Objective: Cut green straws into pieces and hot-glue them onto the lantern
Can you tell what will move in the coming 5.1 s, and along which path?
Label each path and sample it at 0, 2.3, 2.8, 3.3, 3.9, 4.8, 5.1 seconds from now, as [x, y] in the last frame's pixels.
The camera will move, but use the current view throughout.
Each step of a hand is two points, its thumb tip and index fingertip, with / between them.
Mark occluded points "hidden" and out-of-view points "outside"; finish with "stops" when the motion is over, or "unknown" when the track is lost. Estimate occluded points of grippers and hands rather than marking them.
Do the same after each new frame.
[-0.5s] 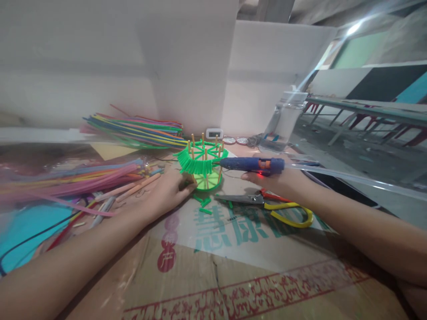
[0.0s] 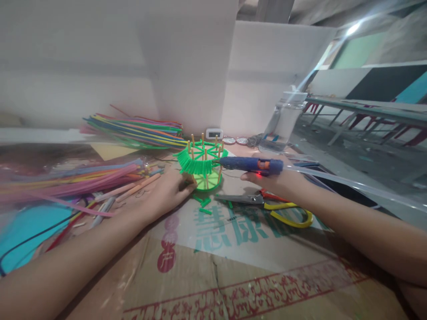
blue hot glue gun: [256, 165] [239, 143] stops
short green straw piece: [230, 205] [230, 205] [230, 205] [229, 195] [227, 181] [242, 153] [226, 165]
right hand: [239, 174]/[254, 175] [245, 155]/[247, 151] [247, 175]/[244, 177] [233, 204]/[230, 208] [226, 187]/[224, 181] [245, 156]/[248, 165] [227, 169]/[231, 177]

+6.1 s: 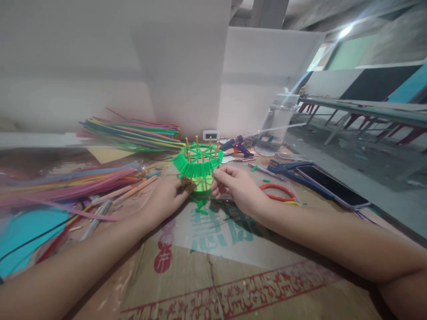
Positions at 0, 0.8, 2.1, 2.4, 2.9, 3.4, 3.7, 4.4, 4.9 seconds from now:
right hand: [211, 171]/[216, 178] [217, 165]/[222, 177] [212, 175]/[213, 166] [215, 173]/[211, 167] [219, 174]/[207, 169] [220, 177]/[208, 170] [220, 176]/[208, 168] [228, 162]/[233, 168] [227, 163]/[236, 170]

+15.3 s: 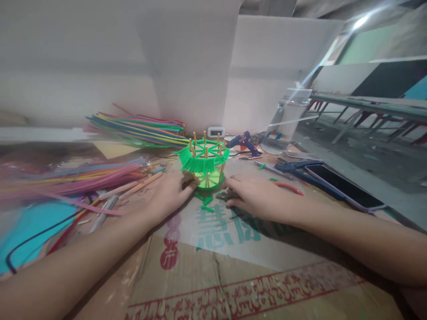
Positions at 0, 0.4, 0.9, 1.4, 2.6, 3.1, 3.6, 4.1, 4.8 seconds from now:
scissors with red and yellow handles: [266, 200] [272, 194] stops
short green straw piece: [220, 196] [220, 196] [223, 196] [228, 161] [218, 163] [218, 163] hidden hidden hidden
right hand: [229, 202]/[224, 195] [241, 190]/[236, 190] [227, 194]/[228, 197] [227, 163]/[232, 173] [213, 166]/[218, 177] [227, 164]/[227, 162] [223, 169]/[215, 165] [226, 178]/[226, 178] [223, 191]/[218, 190]

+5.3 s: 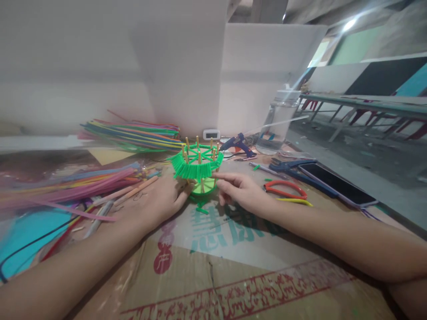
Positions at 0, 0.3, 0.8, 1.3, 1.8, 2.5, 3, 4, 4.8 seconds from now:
blue hot glue gun: [236, 142] [236, 142] [236, 142] [236, 142] [236, 142] [239, 135] [264, 149] [250, 164] [248, 164]
right hand: [215, 183]/[205, 179] [214, 186]/[206, 172] [217, 182]/[222, 189] [222, 183]/[235, 189] [248, 155]/[247, 145] [238, 145]/[238, 147] [252, 161]/[253, 168] [238, 173]/[248, 177] [234, 172]/[235, 167]

